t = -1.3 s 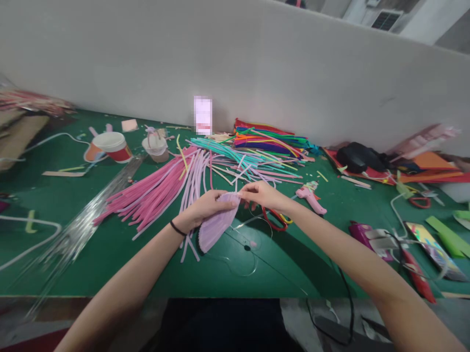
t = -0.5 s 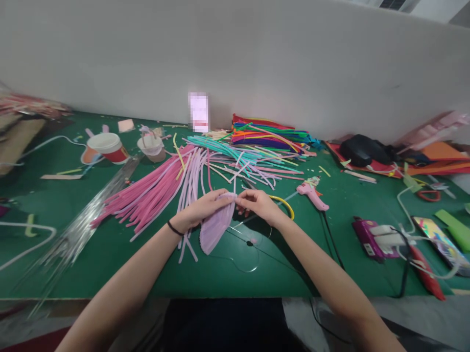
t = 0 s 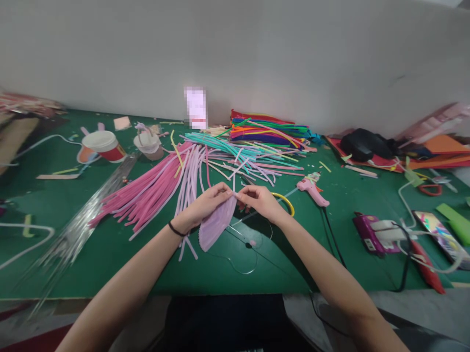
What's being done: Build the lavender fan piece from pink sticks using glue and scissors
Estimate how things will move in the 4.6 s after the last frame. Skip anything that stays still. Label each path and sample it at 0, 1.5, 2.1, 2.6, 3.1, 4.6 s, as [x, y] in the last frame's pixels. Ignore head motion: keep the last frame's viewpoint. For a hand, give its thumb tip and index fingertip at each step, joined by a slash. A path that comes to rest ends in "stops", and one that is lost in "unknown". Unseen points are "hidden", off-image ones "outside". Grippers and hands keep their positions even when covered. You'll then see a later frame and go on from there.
lavender pipe-cleaner fan piece with wire stem: [217, 222] [221, 207] [226, 199] [232, 175] [232, 176] [236, 195]
left hand: [234, 193]/[230, 198] [228, 190]/[226, 192] [216, 177]/[228, 182] [219, 179]/[224, 181] [227, 188]/[227, 182] [226, 188]/[216, 178]
right hand: [236, 196]/[237, 201] [246, 186]/[244, 192] [248, 183]/[246, 183] [258, 175]/[255, 176] [244, 191]/[239, 187] [249, 199]/[251, 190]

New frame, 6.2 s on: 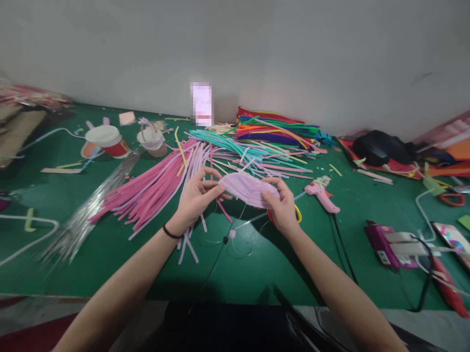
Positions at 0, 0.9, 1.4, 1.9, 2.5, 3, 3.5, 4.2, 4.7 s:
lavender pipe-cleaner fan piece with wire stem: [248, 189] [253, 185] [253, 184] [253, 184] [245, 177] [239, 185] [241, 184] [233, 165] [244, 159]
left hand: [229, 186]/[220, 179] [227, 184]/[222, 178] [227, 183]/[220, 179] [227, 183]/[220, 180] [224, 178]/[218, 188] [238, 198]/[239, 193] [238, 194]/[238, 194] [224, 180]/[226, 184] [215, 168]/[227, 170]

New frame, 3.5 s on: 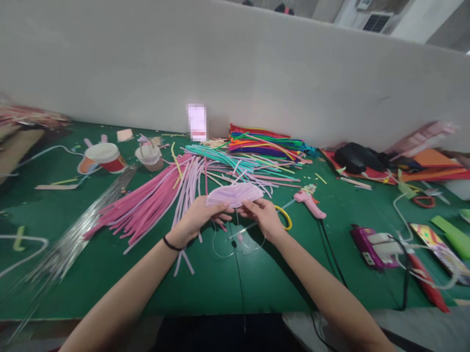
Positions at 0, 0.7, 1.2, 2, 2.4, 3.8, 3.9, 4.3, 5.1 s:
lavender pipe-cleaner fan piece with wire stem: [234, 195] [227, 178] [236, 172] [234, 187] [233, 194] [232, 195] [231, 194] [231, 210] [231, 216]
left hand: [232, 204]/[232, 205] [218, 192]/[220, 195] [210, 181]/[221, 182] [216, 194]/[220, 194] [217, 197]/[222, 199] [222, 209]/[222, 191] [222, 207]/[221, 192] [225, 200]/[225, 192] [228, 209]/[223, 200]
right hand: [244, 201]/[241, 204] [250, 197]/[228, 211] [243, 207]/[235, 206] [255, 192]/[251, 190] [247, 198]/[244, 200] [256, 193]/[251, 187] [256, 194]/[251, 187] [243, 207]/[241, 200] [240, 217]/[239, 209]

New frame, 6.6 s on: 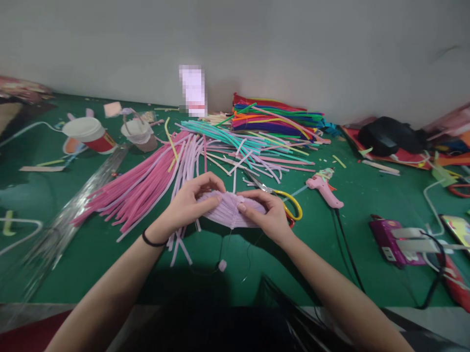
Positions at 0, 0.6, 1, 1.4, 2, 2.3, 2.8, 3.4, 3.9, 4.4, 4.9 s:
lavender pipe-cleaner fan piece with wire stem: [231, 209] [230, 209] [229, 210] [228, 209] [227, 209] [234, 189] hidden [226, 131] [214, 137] [224, 186] [225, 186]
left hand: [221, 199]/[223, 194] [220, 198]/[224, 193] [217, 198]/[224, 194] [216, 198]/[225, 195] [223, 198]/[225, 192] [234, 179]/[232, 173] unknown
right hand: [238, 209]/[237, 198] [237, 209]/[236, 199] [236, 209]/[235, 199] [236, 210]/[235, 200] [237, 210]/[237, 205] [249, 188]/[247, 178] unknown

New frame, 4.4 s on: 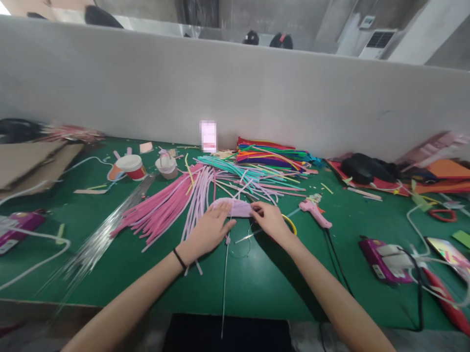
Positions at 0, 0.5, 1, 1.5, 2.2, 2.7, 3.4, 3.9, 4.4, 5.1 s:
single lavender pipe cleaner: hidden hidden hidden hidden hidden hidden hidden [308, 193] [287, 229] [286, 235]
left hand: [234, 221]/[232, 205] [241, 235]/[235, 211] [223, 213]/[226, 206] [224, 212]/[226, 211] [188, 185]/[187, 182] [195, 192]/[194, 185] [234, 178]/[237, 167] [228, 178]/[231, 169] [241, 193]/[233, 199] unknown
right hand: [252, 212]/[249, 207] [246, 225]/[245, 208] [241, 216]/[236, 209] [238, 213]/[233, 209] [239, 214]/[234, 208] [263, 177]/[261, 177] [261, 173]/[260, 174] [341, 206]/[339, 204] [344, 239]/[339, 230] [339, 252]/[331, 252]

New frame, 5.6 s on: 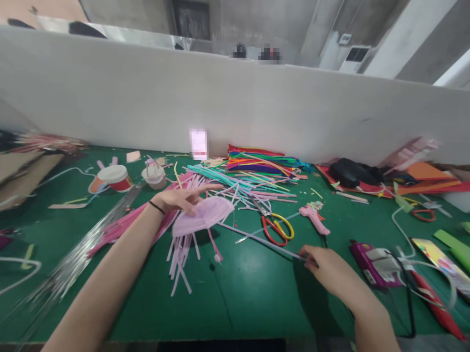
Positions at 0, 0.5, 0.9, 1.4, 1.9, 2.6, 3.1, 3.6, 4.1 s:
lavender pipe-cleaner fan piece with wire stem: [203, 215] [217, 227] [227, 224] [226, 225] [219, 246] [218, 251] [216, 253] stops
single lavender pipe cleaner: [263, 242] [268, 244] [304, 274] stops
left hand: [202, 209]/[210, 201] [218, 213]/[218, 212] [233, 232]/[233, 213] [235, 232]/[235, 213] [233, 227]/[234, 223] [234, 228]/[234, 229] unknown
right hand: [309, 261]/[300, 258] [259, 241]/[256, 236] [251, 232]/[250, 231] [240, 226]/[239, 231] [235, 232]/[239, 238] [234, 237]/[236, 241] [238, 230]/[239, 236] stops

